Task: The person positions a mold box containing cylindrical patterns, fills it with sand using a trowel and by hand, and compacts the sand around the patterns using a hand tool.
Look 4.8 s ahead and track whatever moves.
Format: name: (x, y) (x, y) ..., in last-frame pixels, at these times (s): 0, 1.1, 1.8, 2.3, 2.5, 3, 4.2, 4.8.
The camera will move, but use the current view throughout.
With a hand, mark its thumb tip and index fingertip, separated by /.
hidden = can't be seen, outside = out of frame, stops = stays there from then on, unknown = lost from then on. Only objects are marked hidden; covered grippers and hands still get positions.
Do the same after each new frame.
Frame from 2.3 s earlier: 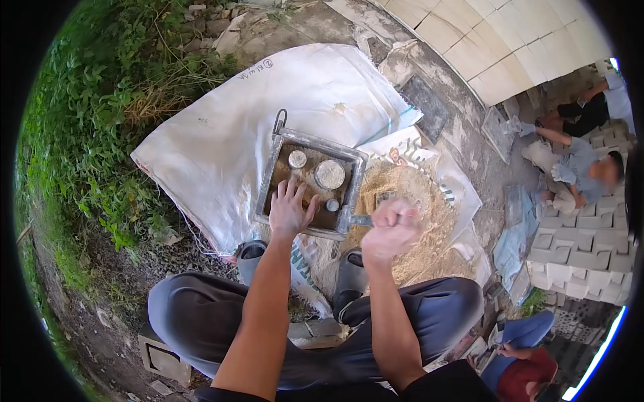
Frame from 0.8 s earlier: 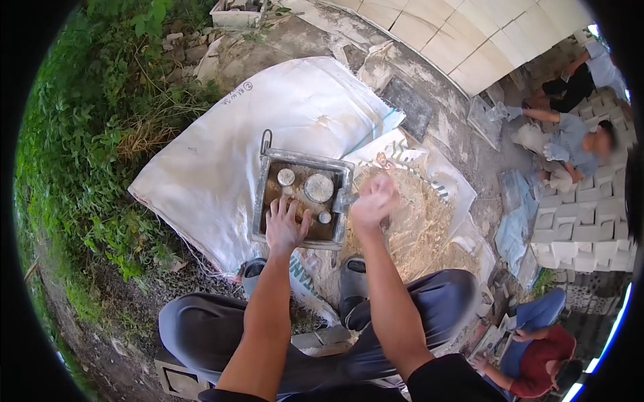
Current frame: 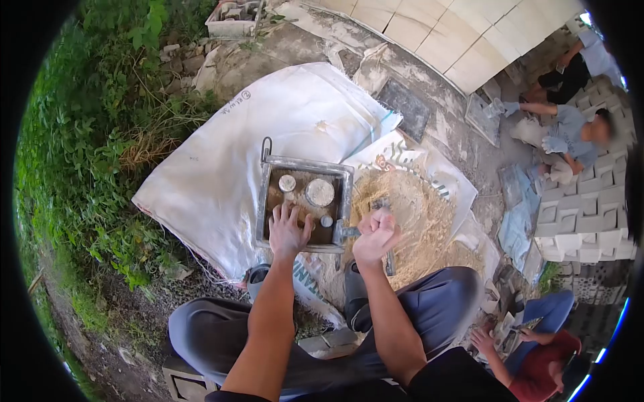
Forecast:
gray metal tamping tool: (355, 231) (361, 178) (362, 191) (360, 225) (359, 231) (356, 220) (342, 169) (349, 153)
right hand: (391, 213)/(377, 231) (386, 144)/(374, 162) (403, 168)/(387, 189) (396, 210)/(380, 226) (391, 211)/(379, 227) (398, 193)/(377, 211) (368, 136)/(363, 161) (381, 132)/(363, 154)

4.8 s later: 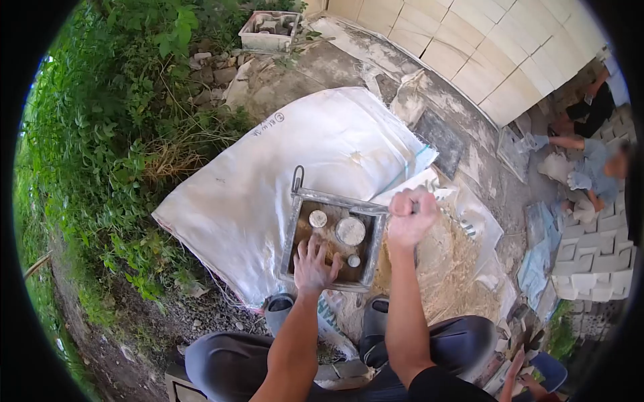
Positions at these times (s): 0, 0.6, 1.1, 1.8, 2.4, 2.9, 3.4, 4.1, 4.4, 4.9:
gray metal tamping tool: (392, 209) (344, 203) (314, 196) (363, 208) (375, 213) (370, 207) (339, 203) (327, 199) (373, 208) (393, 214)
right hand: (429, 191)/(407, 211) (376, 180)/(362, 203) (335, 169)/(329, 196) (396, 181)/(380, 205) (422, 206)/(400, 218) (404, 188)/(388, 210) (371, 177)/(359, 204) (346, 158)/(339, 189) (388, 181)/(380, 203) (423, 185)/(412, 205)

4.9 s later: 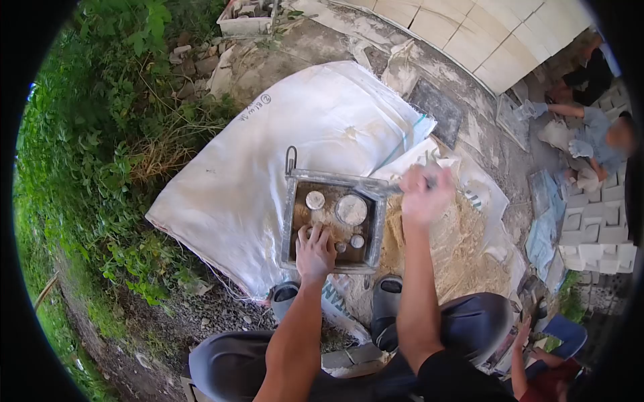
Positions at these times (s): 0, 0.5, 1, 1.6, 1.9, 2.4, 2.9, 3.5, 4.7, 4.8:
gray metal tamping tool: (394, 188) (374, 186) (334, 181) (301, 177) (348, 182) (393, 191) (370, 185) (331, 212) (321, 230) (309, 236)
left hand: (331, 237)/(330, 231) (329, 236)/(328, 229) (330, 238)/(327, 231) (328, 239)/(327, 231) (328, 238)/(327, 232) (329, 235)/(328, 229) (329, 238)/(328, 231) (276, 232)/(266, 225) (274, 232)/(281, 239) (271, 233)/(278, 238)
right hand: (425, 154)/(414, 176) (409, 170)/(386, 190) (353, 144)/(348, 178) (321, 155)/(314, 180) (368, 157)/(357, 184) (426, 168)/(407, 194) (387, 145)/(386, 180) (359, 172)/(349, 204) (388, 190)/(360, 224) (397, 194)/(366, 229)

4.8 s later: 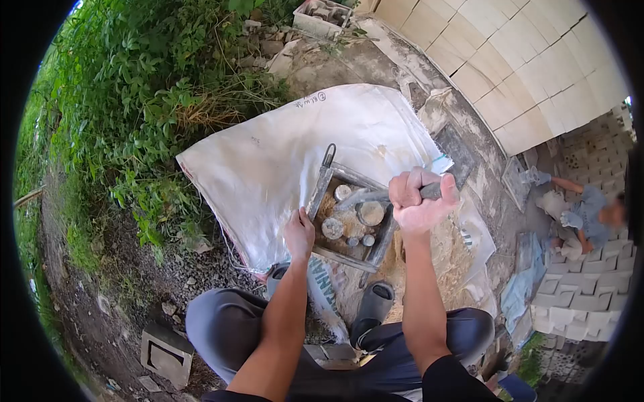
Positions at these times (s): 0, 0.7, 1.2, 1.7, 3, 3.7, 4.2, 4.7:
gray metal tamping tool: (382, 196) (353, 193) (369, 175) (365, 177) (334, 217) (335, 221) (346, 214) (347, 200)
right hand: (455, 175)/(419, 204) (394, 177)/(380, 197) (406, 153)/(394, 175) (396, 149)/(386, 171) (359, 205)/(338, 213) (366, 207)/(348, 228) (385, 188)/(365, 215) (389, 176)/(366, 198)

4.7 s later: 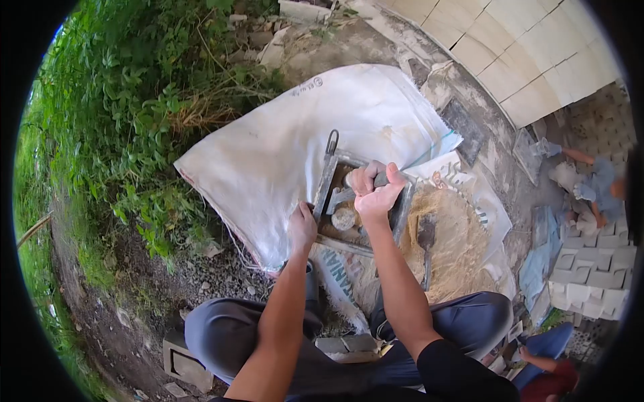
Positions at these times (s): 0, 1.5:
gray metal tamping tool: (352, 192) (362, 164)
right hand: (396, 162)/(374, 187) (404, 146)/(381, 164)

